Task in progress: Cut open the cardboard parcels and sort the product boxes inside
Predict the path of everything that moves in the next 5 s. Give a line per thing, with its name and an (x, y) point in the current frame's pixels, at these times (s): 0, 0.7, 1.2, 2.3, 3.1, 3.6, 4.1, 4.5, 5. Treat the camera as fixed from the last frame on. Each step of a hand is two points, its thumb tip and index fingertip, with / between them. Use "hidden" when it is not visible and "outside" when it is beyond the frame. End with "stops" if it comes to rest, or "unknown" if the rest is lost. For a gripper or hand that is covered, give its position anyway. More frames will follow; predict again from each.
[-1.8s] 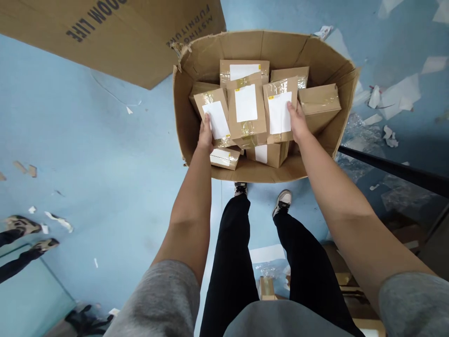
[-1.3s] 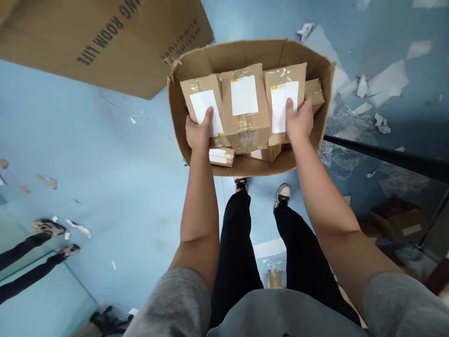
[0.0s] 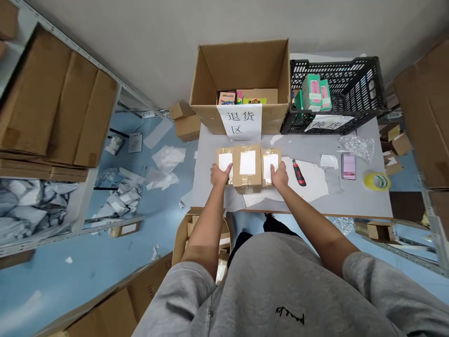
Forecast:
small cardboard parcel with white label: (225, 163) (224, 163) (218, 158) (210, 162) stops
larger cardboard parcel with white label: (248, 166) (248, 172) (247, 171) (235, 156) stops
narrow cardboard parcel with white label: (271, 166) (269, 168) (271, 167) (270, 165) (273, 170) (273, 171) (276, 180) (274, 172) (275, 162)
left hand: (232, 163)/(217, 163) (236, 169)/(218, 159) (233, 166)/(212, 154) (248, 166)/(235, 149) (261, 181)/(261, 158) (267, 179)/(261, 160) (274, 197)/(270, 173) (264, 178)/(267, 163) (263, 171)/(262, 151)
right hand: (273, 163)/(281, 161) (246, 177)/(255, 164) (264, 172)/(270, 160) (258, 179)/(278, 160) (282, 183)/(281, 161) (284, 176)/(289, 163) (285, 178)/(290, 165) (288, 169)/(293, 161) (285, 160)/(290, 154)

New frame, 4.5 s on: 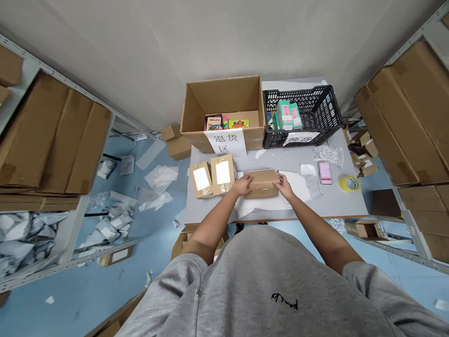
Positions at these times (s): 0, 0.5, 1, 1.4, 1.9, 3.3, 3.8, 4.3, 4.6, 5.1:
narrow cardboard parcel with white label: (261, 183) (261, 174) (259, 173) (258, 173) (255, 176) (257, 176) (261, 173) (264, 181) stops
left hand: (253, 190)/(254, 176) (251, 183)/(249, 165) (259, 183)/(256, 160) (253, 187)/(249, 162) (254, 189)/(247, 164) (262, 184)/(259, 163) (258, 186)/(255, 163) (258, 193)/(255, 168) (253, 191)/(255, 166) (254, 183)/(250, 169)
right hand: (272, 180)/(277, 172) (270, 172)/(274, 166) (265, 177)/(265, 169) (267, 172)/(267, 166) (262, 179)/(263, 167) (265, 176)/(265, 168) unknown

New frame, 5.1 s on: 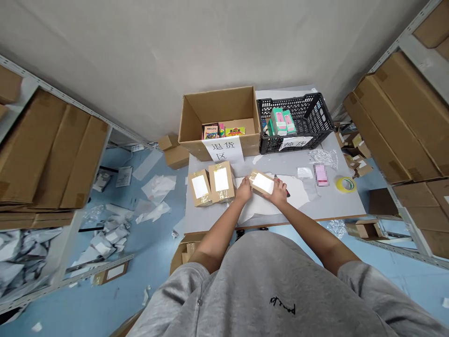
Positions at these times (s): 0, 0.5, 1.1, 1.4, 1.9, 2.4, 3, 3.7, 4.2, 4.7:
red and black utility knife: (285, 190) (279, 183) (279, 182) (275, 171) (252, 176) (250, 179) (251, 183) (249, 180) (254, 189) (259, 195)
left hand: (252, 188)/(248, 174) (260, 188)/(240, 177) (258, 186)/(242, 174) (260, 184)/(244, 174) (254, 182)/(247, 172) stops
right hand: (261, 192)/(273, 177) (277, 183)/(276, 179) (281, 189)/(281, 183) (276, 178)/(273, 171) (258, 180)/(259, 178) (257, 181)/(257, 174) (257, 184)/(259, 177) (255, 183)/(258, 174) (260, 193)/(261, 181) (262, 201)/(263, 188)

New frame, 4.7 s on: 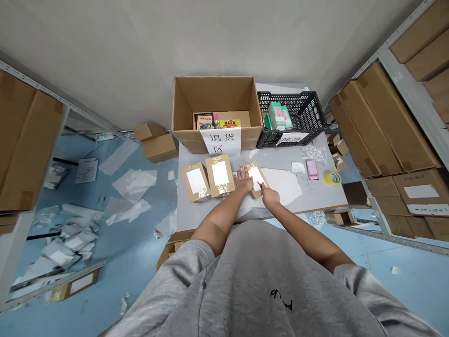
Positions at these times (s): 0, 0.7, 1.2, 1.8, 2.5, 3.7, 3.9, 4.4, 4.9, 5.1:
red and black utility knife: (263, 188) (269, 183) (279, 184) (272, 182) (292, 181) (274, 178) (273, 177) (278, 189) stops
left hand: (251, 178)/(246, 166) (255, 191)/(259, 171) (257, 194)/(256, 173) (262, 195)/(256, 174) (265, 190)/(254, 171) (258, 185)/(259, 173) (258, 184)/(258, 173) (264, 182)/(266, 174) stops
right hand: (261, 194)/(261, 182) (271, 186)/(266, 180) (284, 187)/(274, 181) (275, 183)/(268, 181) (294, 183)/(290, 179) (264, 184)/(274, 175) (264, 184)/(273, 174) (276, 183)/(275, 184) stops

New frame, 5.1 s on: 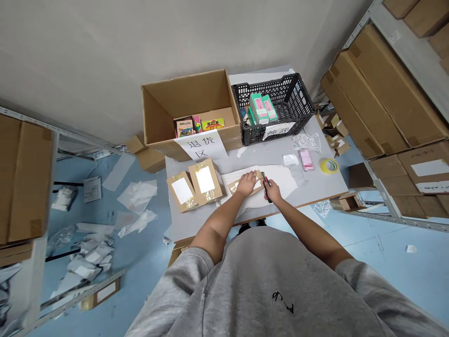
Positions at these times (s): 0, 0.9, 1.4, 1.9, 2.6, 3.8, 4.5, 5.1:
red and black utility knife: (267, 187) (266, 186) (264, 185) (264, 189) (265, 190) (266, 171) (270, 183) (271, 184)
right hand: (265, 181)/(263, 183) (264, 180)/(263, 183) (262, 179)/(261, 183) (263, 182)/(261, 184) (263, 183)/(262, 186) (254, 171)/(262, 170) (268, 181)/(266, 175) (267, 183)/(266, 177)

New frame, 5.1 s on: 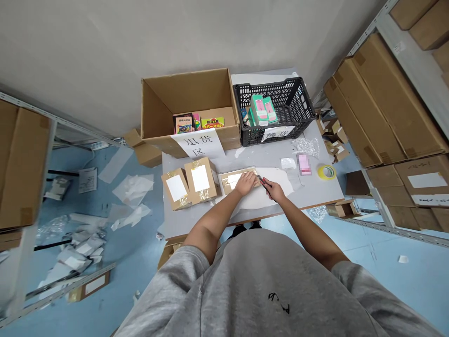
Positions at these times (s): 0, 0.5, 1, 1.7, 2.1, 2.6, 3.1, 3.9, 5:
red and black utility knife: (267, 187) (268, 183) (256, 177) (267, 175) (258, 186) (259, 186) (261, 174) (266, 189) (265, 188)
left hand: (258, 181)/(256, 181) (251, 189)/(247, 168) (247, 170)/(234, 166) (245, 181)/(238, 173) (249, 178)/(249, 169) (251, 178)/(249, 170) (256, 187)/(254, 178) (258, 186)/(255, 183) (256, 180)/(254, 181)
right hand: (263, 186)/(263, 180) (265, 182)/(267, 175) (252, 182)/(255, 178) (264, 172)/(263, 177) (258, 179)/(259, 184) (259, 180)/(259, 183) (251, 176)/(258, 173) (262, 186)/(262, 181) (260, 184)/(259, 178)

